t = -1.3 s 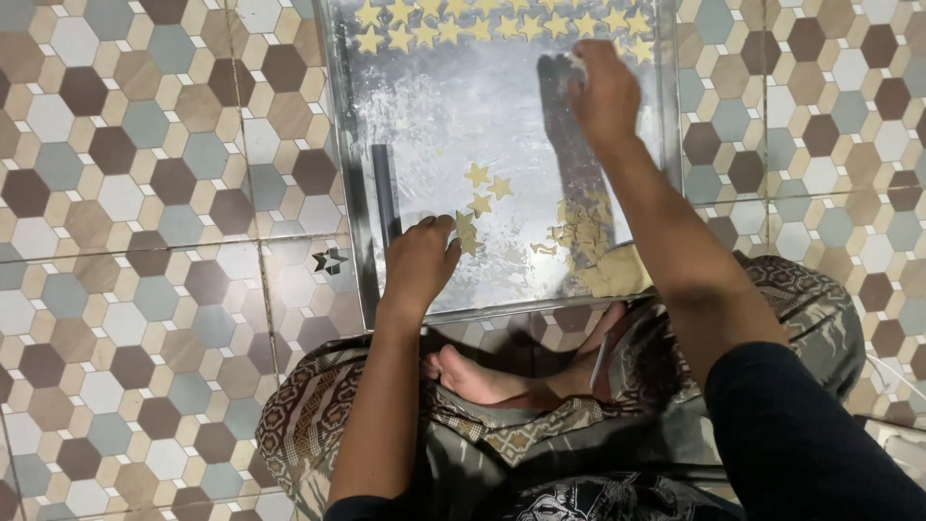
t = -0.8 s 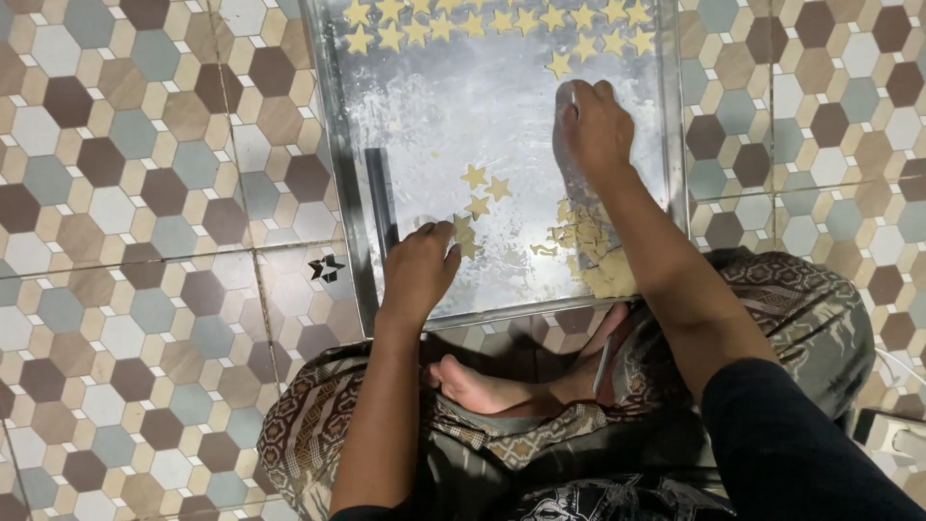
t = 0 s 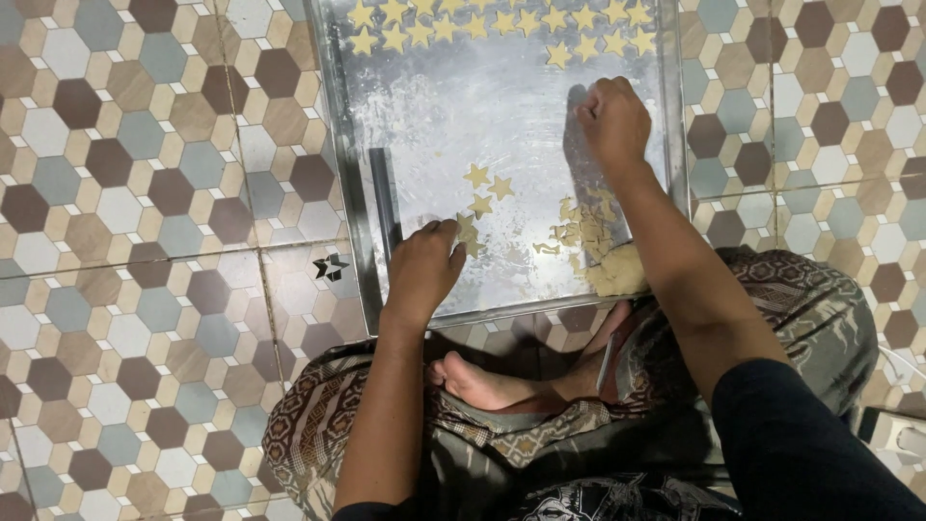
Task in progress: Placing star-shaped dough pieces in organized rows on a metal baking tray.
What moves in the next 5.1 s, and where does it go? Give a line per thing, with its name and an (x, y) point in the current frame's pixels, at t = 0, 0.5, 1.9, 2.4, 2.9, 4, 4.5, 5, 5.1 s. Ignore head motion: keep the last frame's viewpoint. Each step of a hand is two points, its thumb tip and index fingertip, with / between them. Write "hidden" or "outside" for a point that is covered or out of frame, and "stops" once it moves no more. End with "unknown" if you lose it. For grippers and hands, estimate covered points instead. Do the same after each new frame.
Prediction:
left hand: (456, 248)/(451, 231) (456, 251)/(451, 233) (414, 251)/(411, 234) (415, 255)/(413, 239) stops
right hand: (588, 112)/(592, 116) (560, 105)/(556, 70) (522, 193)/(508, 187) (511, 211)/(505, 197) (504, 207)/(505, 203) (512, 207)/(508, 215) (509, 206)/(506, 215) (503, 211)/(496, 210) (506, 211)/(498, 213)

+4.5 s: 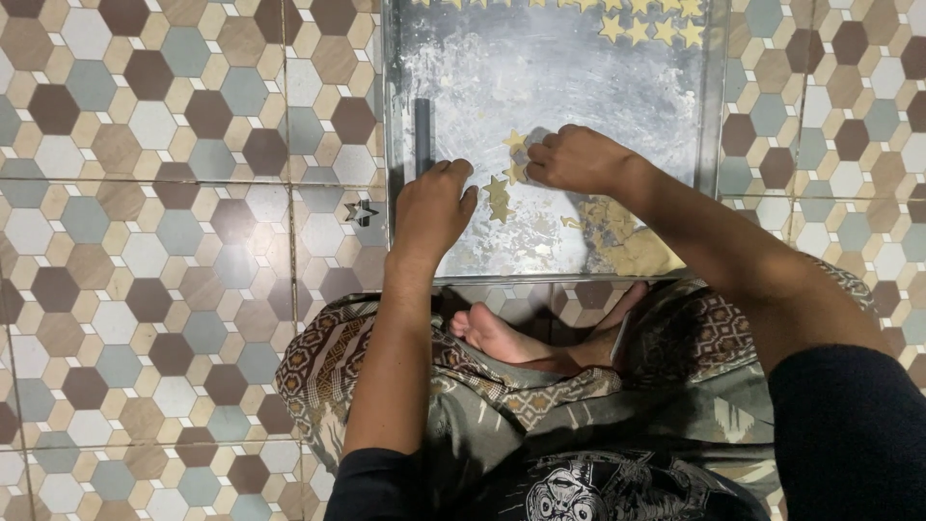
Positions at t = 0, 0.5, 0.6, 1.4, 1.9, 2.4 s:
left hand: (466, 190)/(466, 177) (466, 190)/(466, 176) (467, 190)/(467, 176) (466, 188)/(467, 175) (467, 188)/(467, 174) (536, 172)/(513, 141)
right hand: (550, 159)/(546, 168) (544, 162)/(538, 160) (547, 164)/(539, 165) (537, 157)/(543, 150) (543, 152)/(546, 150) (575, 152)/(571, 156)

